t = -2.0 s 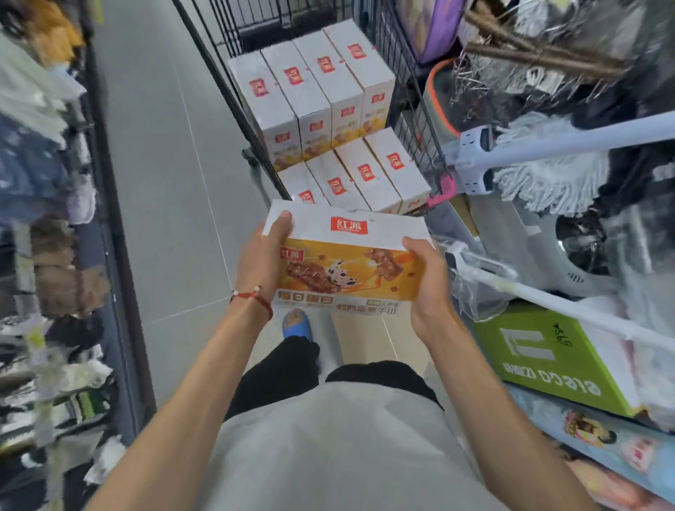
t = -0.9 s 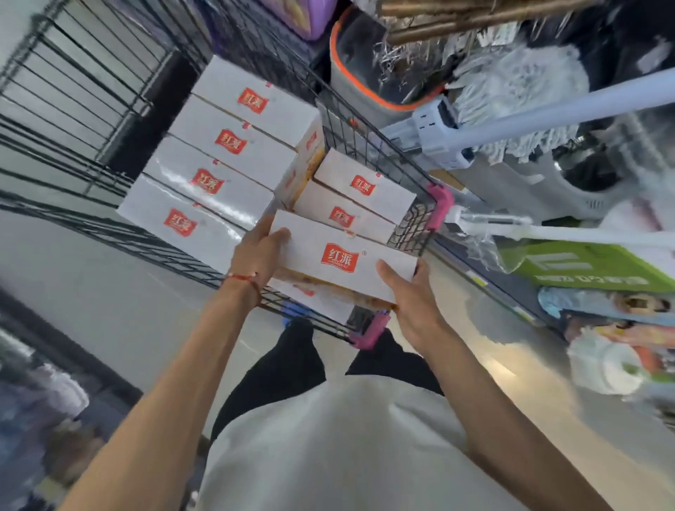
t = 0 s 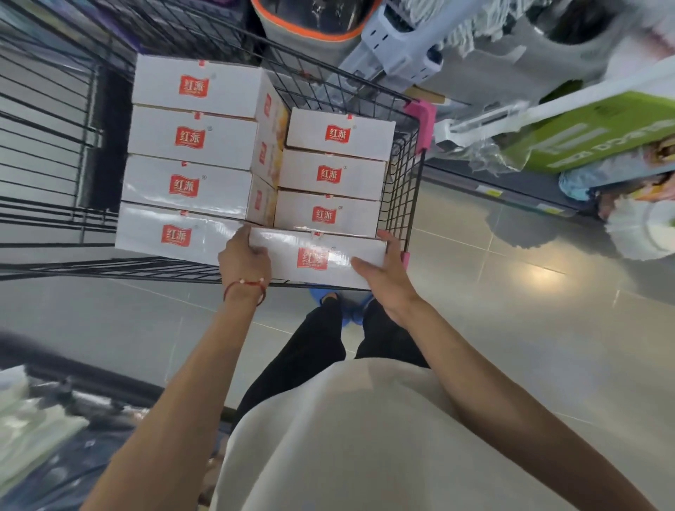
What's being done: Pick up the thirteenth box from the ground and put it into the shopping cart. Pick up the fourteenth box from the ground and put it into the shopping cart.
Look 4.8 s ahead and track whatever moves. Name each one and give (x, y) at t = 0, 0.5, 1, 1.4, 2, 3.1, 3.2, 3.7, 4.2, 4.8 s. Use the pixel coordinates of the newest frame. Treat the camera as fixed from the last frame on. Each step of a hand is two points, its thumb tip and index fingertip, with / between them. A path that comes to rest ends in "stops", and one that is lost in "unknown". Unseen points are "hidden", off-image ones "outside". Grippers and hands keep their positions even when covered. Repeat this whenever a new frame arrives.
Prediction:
white and yellow snack box: (314, 258) (318, 258) (314, 257) (290, 250) (290, 250) hidden hidden hidden hidden hidden
left hand: (256, 247)/(257, 235) (319, 261)/(314, 230) (308, 258)/(316, 229) (378, 276)/(395, 259) (617, 431)/(639, 426) outside outside outside outside outside
right hand: (350, 264)/(373, 233) (347, 258)/(361, 245) (348, 268)/(368, 251) (424, 320)/(427, 304) (673, 502)/outside outside outside outside outside outside

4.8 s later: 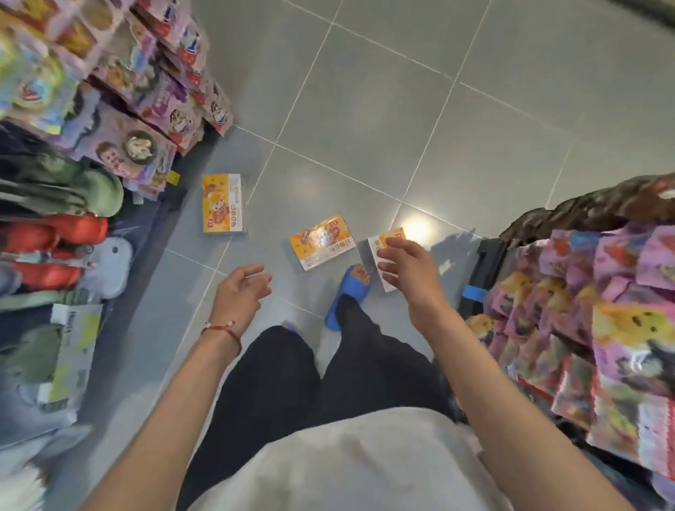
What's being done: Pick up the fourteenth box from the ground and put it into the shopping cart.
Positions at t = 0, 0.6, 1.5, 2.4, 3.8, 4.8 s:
white and yellow snack box: (322, 242) (322, 242) (322, 243) (299, 245) (191, 386) outside
left hand: (264, 275)/(266, 267) (293, 256)/(295, 256) (306, 238)/(300, 246) (265, 239)/(262, 245) (121, 476)/(94, 458) outside
right hand: (386, 253)/(384, 243) (367, 232)/(365, 228) (334, 224)/(340, 224) (309, 217)/(322, 219) (198, 351)/(190, 309) outside

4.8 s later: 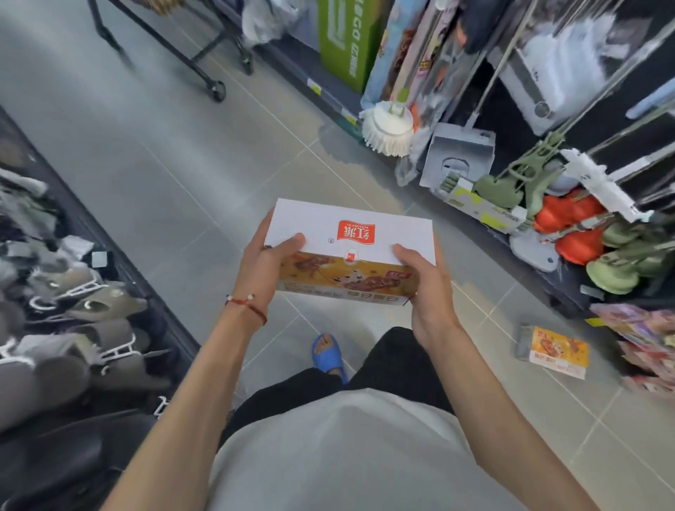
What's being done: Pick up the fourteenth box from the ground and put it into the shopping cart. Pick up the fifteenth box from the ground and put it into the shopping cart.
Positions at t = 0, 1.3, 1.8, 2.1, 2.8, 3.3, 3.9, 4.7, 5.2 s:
white and yellow snack box: (351, 251) outside outside outside outside outside outside stops
left hand: (304, 237)/(291, 210) outside outside outside outside outside outside outside outside
right hand: (394, 249)/(405, 230) outside outside outside outside outside outside outside outside

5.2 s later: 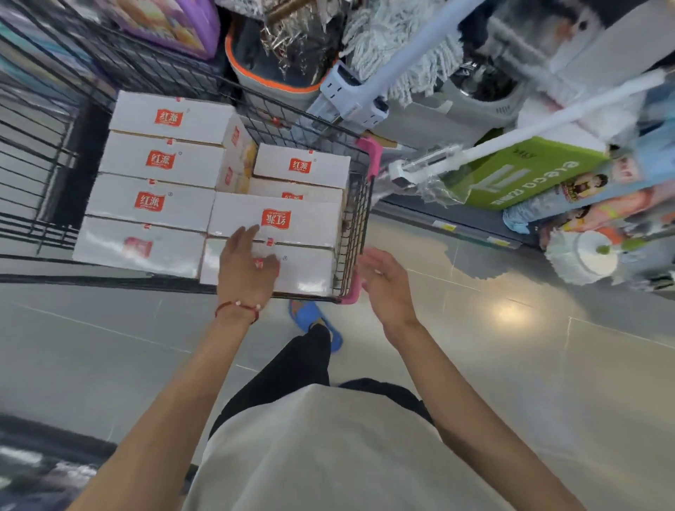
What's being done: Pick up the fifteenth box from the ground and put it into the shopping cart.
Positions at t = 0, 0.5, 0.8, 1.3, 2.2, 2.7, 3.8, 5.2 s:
left hand: (269, 254)/(253, 226) (449, 357)/(453, 326) (565, 422)/(583, 406) outside outside outside outside outside
right hand: (360, 264)/(358, 252) (520, 422)/(529, 403) outside/(637, 496) outside outside outside outside outside

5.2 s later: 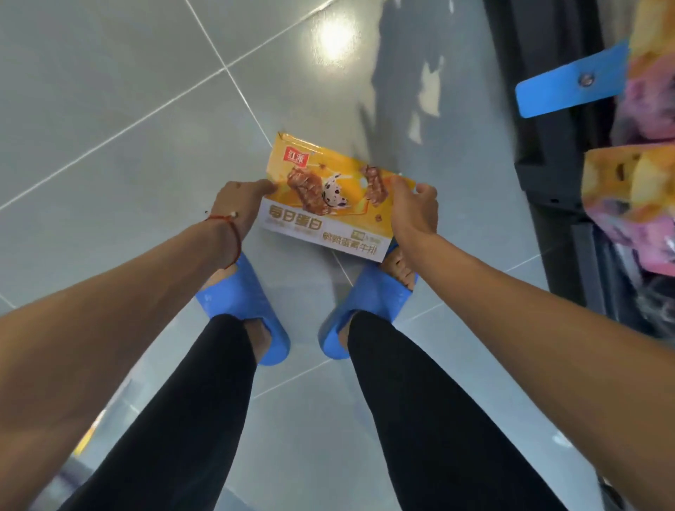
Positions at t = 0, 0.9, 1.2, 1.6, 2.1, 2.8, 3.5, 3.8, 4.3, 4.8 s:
white and yellow snack box: (332, 198) (300, 265) (213, 372) hidden hidden hidden outside outside outside outside
left hand: (276, 183)/(270, 193) (225, 188)/(224, 218) outside unknown
right hand: (398, 177)/(411, 187) (371, 208)/(395, 221) (291, 358)/(389, 289) unknown

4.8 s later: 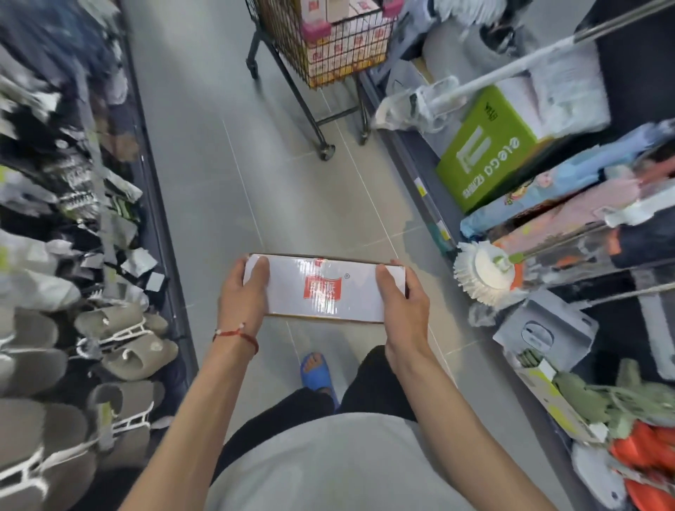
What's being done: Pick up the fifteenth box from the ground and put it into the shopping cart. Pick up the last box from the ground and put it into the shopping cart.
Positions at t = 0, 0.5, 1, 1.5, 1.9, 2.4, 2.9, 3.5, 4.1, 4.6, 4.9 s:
white and yellow snack box: (323, 289) (311, 138) (327, 10) outside outside outside outside outside stops
left hand: (261, 259)/(268, 264) (258, 120)/(263, 126) outside outside outside outside outside outside outside outside outside
right hand: (382, 268)/(381, 265) (359, 118)/(357, 122) outside outside outside outside outside outside outside outside outside

